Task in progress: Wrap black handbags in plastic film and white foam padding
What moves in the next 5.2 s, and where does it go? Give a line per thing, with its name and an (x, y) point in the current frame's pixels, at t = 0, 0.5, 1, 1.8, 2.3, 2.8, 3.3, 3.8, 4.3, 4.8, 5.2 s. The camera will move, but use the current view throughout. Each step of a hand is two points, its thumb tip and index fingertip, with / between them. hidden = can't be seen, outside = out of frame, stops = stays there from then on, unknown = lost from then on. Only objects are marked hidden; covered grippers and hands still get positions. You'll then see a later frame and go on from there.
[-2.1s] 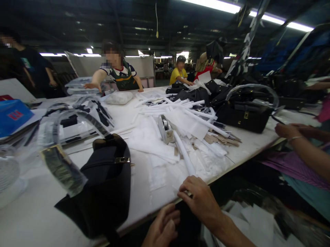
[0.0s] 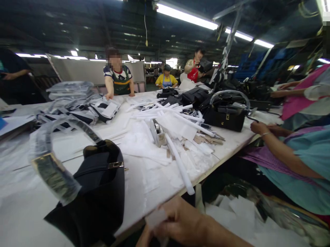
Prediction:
clear plastic strap sleeve: (156, 219) (154, 157) (149, 153) (158, 161) (162, 173) (167, 169) (171, 166) (173, 176) (168, 166) (169, 136) (171, 147)
white foam sheet: (178, 126) (178, 126) (178, 126) (178, 126) (178, 126) (178, 126) (171, 117) (184, 118) (177, 121) (177, 125) (177, 125)
right hand: (158, 227)/(149, 233) (176, 151)/(173, 150) (182, 149)/(182, 150) (182, 149)/(184, 149) (180, 172)/(178, 172) (180, 152)/(177, 153) (173, 128)/(170, 125) (186, 142)/(186, 140) (190, 140)/(194, 141) (193, 134)/(192, 134) (192, 132)/(192, 132)

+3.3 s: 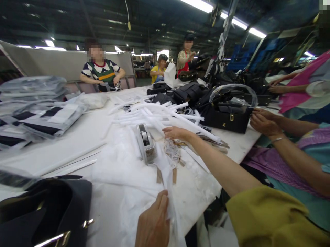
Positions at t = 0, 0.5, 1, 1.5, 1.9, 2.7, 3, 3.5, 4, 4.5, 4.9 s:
clear plastic strap sleeve: (164, 196) (168, 210) (160, 202) (160, 150) (163, 169) (160, 233) (140, 239) (133, 241) (128, 222) outside hidden
clear plastic strap sleeve: hidden hidden hidden (189, 159) (191, 159) (180, 182) (199, 230) (160, 178) (167, 164) (146, 224) outside
white foam sheet: (162, 122) (179, 125) (171, 130) (171, 136) stops
left hand: (159, 221)/(170, 197) (155, 227)/(168, 203) (156, 210)/(162, 202) (170, 154)/(171, 153) (171, 149)/(169, 149) (164, 212)/(164, 216) (144, 237)/(145, 215) (132, 229)/(137, 220) (125, 226)/(131, 223) outside unknown
right hand: (166, 136)/(161, 132) (183, 157)/(184, 153) (188, 154)/(193, 155) (192, 146)/(190, 145) (191, 144)/(192, 143) (186, 154)/(191, 152) (181, 185)/(186, 177) (157, 139)/(156, 143) (158, 141)/(157, 139) outside outside

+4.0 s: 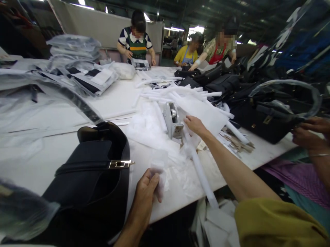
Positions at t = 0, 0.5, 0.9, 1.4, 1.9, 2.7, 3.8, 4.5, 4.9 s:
black handbag with gold clasp: (90, 182) (90, 182) (90, 182) (90, 182) (90, 182) (58, 230) (89, 200) (78, 201) (77, 203)
clear plastic strap sleeve: (160, 172) (161, 220) outside outside outside outside outside outside outside
clear plastic strap sleeve: (188, 143) (174, 177) outside outside outside hidden outside outside outside
left hand: (160, 173)/(161, 173) (162, 214)/(163, 200) outside outside outside outside outside outside outside
right hand: (184, 120)/(183, 119) (175, 200)/(166, 204) outside/(122, 235) outside outside unknown

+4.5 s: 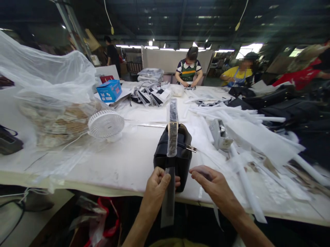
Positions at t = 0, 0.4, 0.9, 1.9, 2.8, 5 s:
clear plastic strap sleeve: (168, 199) (169, 195) (168, 199) (166, 188) (168, 195) (168, 167)
clear plastic strap sleeve: (215, 209) (214, 211) (189, 197) (186, 191) (191, 194) (231, 160)
left hand: (171, 172)/(165, 179) (168, 160)/(166, 165) (166, 161)/(161, 162) (164, 166)/(167, 166) (163, 165)/(171, 173) (174, 163)/(173, 169)
right hand: (191, 172)/(189, 174) (183, 171)/(182, 179) (169, 161)/(168, 165) (167, 159)/(171, 164) (168, 157)/(172, 165) (230, 143)/(231, 145)

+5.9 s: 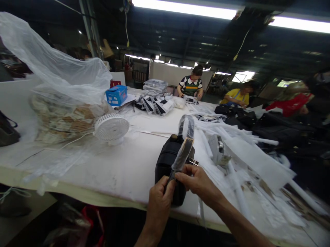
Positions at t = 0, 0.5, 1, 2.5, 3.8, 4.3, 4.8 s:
black handbag with gold clasp: (174, 168) (175, 166) (176, 168) (176, 167) (172, 172) (166, 167) (164, 163)
clear plastic strap sleeve: (171, 187) (173, 181) (182, 199) (176, 187) (180, 166) stops
clear plastic strap sleeve: (201, 204) (200, 204) (203, 208) (191, 210) hidden hidden hidden
left hand: (175, 179)/(175, 189) (174, 178)/(175, 190) (177, 183)/(179, 193) (176, 188)/(177, 194) unknown
right hand: (176, 175)/(184, 180) (177, 176)/(183, 180) (176, 181)/(182, 182) (177, 181)/(177, 184) (188, 132)/(185, 134) (187, 139)/(186, 141) (182, 135)/(182, 136)

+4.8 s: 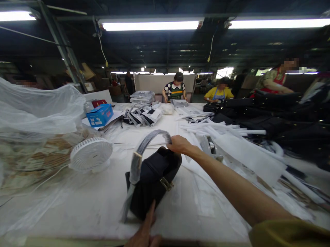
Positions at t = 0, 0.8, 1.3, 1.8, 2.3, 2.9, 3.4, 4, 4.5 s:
black handbag with gold clasp: (154, 182) (148, 171) (154, 175) (148, 174) stops
clear plastic strap sleeve: hidden hidden hidden hidden (186, 200) (169, 227) outside outside outside
left hand: (153, 236)/(152, 204) (128, 170)/(125, 163) (147, 158)/(146, 154) (128, 177)/(129, 173) (150, 226)/(154, 219) (157, 240)/outside outside (150, 237)/outside (128, 244)/outside
right hand: (168, 146)/(169, 146) (170, 171)/(166, 168) (167, 198)/(161, 188) (176, 200)/(173, 199) (189, 175)/(175, 182) (172, 229)/(169, 197) (167, 210)/(169, 212) (147, 230)/(155, 237) (145, 216)/(150, 222)

